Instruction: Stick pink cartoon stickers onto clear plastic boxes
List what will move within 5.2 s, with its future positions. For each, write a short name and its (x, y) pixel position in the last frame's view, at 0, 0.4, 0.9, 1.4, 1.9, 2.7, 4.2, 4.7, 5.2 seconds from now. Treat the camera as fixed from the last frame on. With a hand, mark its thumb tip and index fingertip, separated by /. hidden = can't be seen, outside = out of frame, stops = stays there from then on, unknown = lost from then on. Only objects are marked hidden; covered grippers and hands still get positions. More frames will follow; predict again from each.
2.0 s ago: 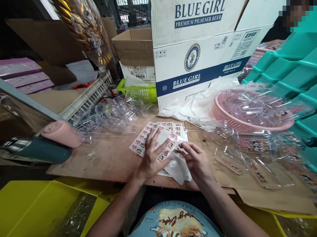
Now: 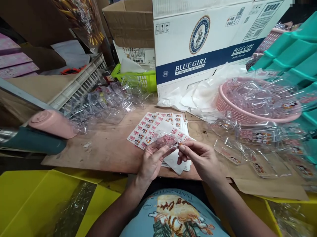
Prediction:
clear plastic box: (165, 144) (167, 144) (166, 144) (168, 143) (168, 144) (173, 143) (175, 142) (173, 148) (172, 147)
pink cartoon sticker: (170, 142) (170, 143) (169, 143) (170, 143) (170, 143) (172, 144) (176, 143) (173, 149) (172, 150)
left hand: (170, 147)/(169, 140) (171, 148)/(172, 142) (171, 149)/(171, 142) (169, 146)/(169, 144) (167, 142)/(168, 142) (177, 144)/(174, 140) (169, 148)/(162, 135) (167, 149)/(167, 135) (165, 146)/(165, 136)
right hand: (180, 147)/(179, 150) (179, 148)/(179, 152) (179, 147)/(179, 152) (177, 145)/(178, 150) (177, 143)/(177, 151) (179, 144)/(180, 131) (186, 143)/(180, 136) (180, 147)/(175, 139) (178, 149)/(174, 140)

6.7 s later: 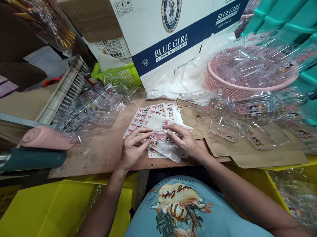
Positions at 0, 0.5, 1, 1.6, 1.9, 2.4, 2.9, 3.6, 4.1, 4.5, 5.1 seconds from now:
left hand: (152, 141)/(154, 132) (150, 142)/(158, 139) (155, 139)/(158, 135) (152, 137)/(158, 136) (152, 130)/(156, 131) (154, 136)/(157, 132) (154, 134)/(158, 135) (151, 139)/(156, 137) (150, 146)/(155, 138) (154, 150)/(155, 138) (149, 137)/(152, 128)
right hand: (167, 133)/(163, 130) (167, 132)/(162, 130) (168, 129)/(162, 129) (164, 131)/(160, 130) (163, 128)/(160, 132) (163, 127)/(163, 133) (163, 127)/(161, 133) (161, 127)/(164, 134) (161, 128)/(164, 135) (161, 128)/(167, 136) (162, 134)/(158, 131)

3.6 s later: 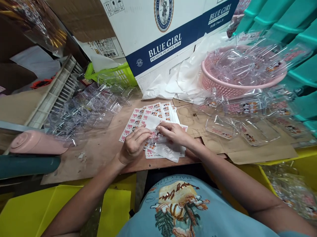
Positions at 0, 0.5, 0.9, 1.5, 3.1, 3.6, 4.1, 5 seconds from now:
clear plastic box: (154, 137) (153, 138) (154, 138) (154, 138) (303, 109) (291, 107) (291, 107) hidden
partly used sheet of pink cartoon stickers: (163, 137) (163, 137) (163, 137) (163, 137) (164, 138) (162, 135) (156, 138) (151, 140)
left hand: (148, 139)/(153, 138) (147, 146)/(152, 139) (151, 150)/(152, 138) (146, 137)/(148, 128) (142, 131)/(142, 125) (152, 131)/(143, 128) (146, 132)/(143, 127) (144, 135)/(143, 133)
right hand: (158, 127)/(161, 134) (157, 128)/(161, 135) (158, 128)/(163, 135) (159, 135)/(155, 131) (295, 125)/outside (281, 126)/(314, 105) (193, 127)/(199, 102) (158, 120)/(157, 116)

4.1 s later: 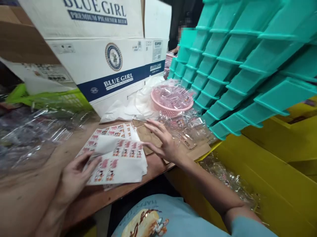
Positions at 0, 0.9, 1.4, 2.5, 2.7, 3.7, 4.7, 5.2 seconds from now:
partly used sheet of pink cartoon stickers: (115, 160) (103, 165) (103, 168) (110, 158) (50, 180) stops
pink cartoon sticker: hidden (102, 148) (99, 153) (120, 132) (113, 137) (106, 148) (126, 115) (121, 107)
left hand: (103, 156)/(100, 151) (99, 159)/(98, 158) (102, 158)/(106, 158) (103, 155)/(102, 155) (97, 148)/(114, 150) (114, 171)/(104, 140) (86, 111)/(84, 112) unknown
right hand: (144, 142)/(144, 122) (115, 141)/(113, 137) (104, 156)/(99, 159) (122, 128)/(124, 132) (120, 137)/(116, 138) (111, 147)/(106, 147) (131, 141)/(135, 122) (110, 166)/(122, 116)

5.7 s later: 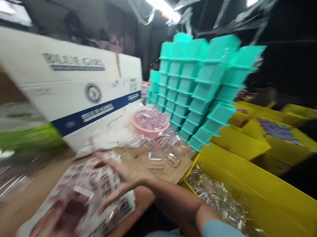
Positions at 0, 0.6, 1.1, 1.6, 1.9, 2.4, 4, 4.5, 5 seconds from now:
clear plastic box: (77, 204) (77, 203) (76, 207) (78, 206) (76, 208) (75, 213) (173, 140) hidden hidden
partly used sheet of pink cartoon stickers: outside outside outside outside outside outside hidden (98, 187) (114, 204)
pink cartoon sticker: (93, 160) (79, 202) (80, 206) (82, 205) (80, 206) (80, 207) hidden hidden hidden
left hand: (69, 196)/(77, 190) (86, 207)/(85, 201) (85, 210)/(86, 202) (86, 211)/(86, 201) (85, 211)/(86, 200) (77, 209)/(82, 203) unknown
right hand: (100, 214)/(95, 155) (116, 219)/(98, 198) (113, 215)/(97, 198) (113, 213)/(97, 197) (111, 212)/(97, 195) (104, 216)/(95, 197) (170, 144)/(174, 128) (132, 166)/(131, 156) (112, 180)/(111, 166)

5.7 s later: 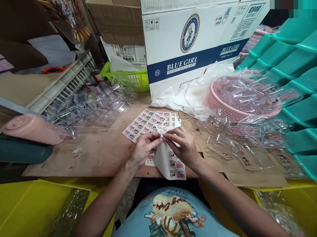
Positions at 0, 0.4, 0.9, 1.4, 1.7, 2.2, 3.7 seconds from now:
partly used sheet of pink cartoon stickers: (168, 157) (165, 163) (136, 128) stops
pink cartoon sticker: (160, 134) (167, 136) (187, 125) (171, 128) (166, 136) (172, 125) (161, 139)
left hand: (165, 140)/(163, 136) (167, 143)/(163, 136) (169, 131)/(173, 131) (162, 142)/(172, 127) (161, 142)/(160, 128) (150, 123)/(145, 111) (161, 144)/(159, 137)
right hand: (166, 140)/(161, 138) (165, 139)/(167, 143) (193, 125)/(190, 127) (177, 131)/(172, 132) (171, 134)/(172, 137) (179, 126)/(177, 125) (181, 150)/(169, 137)

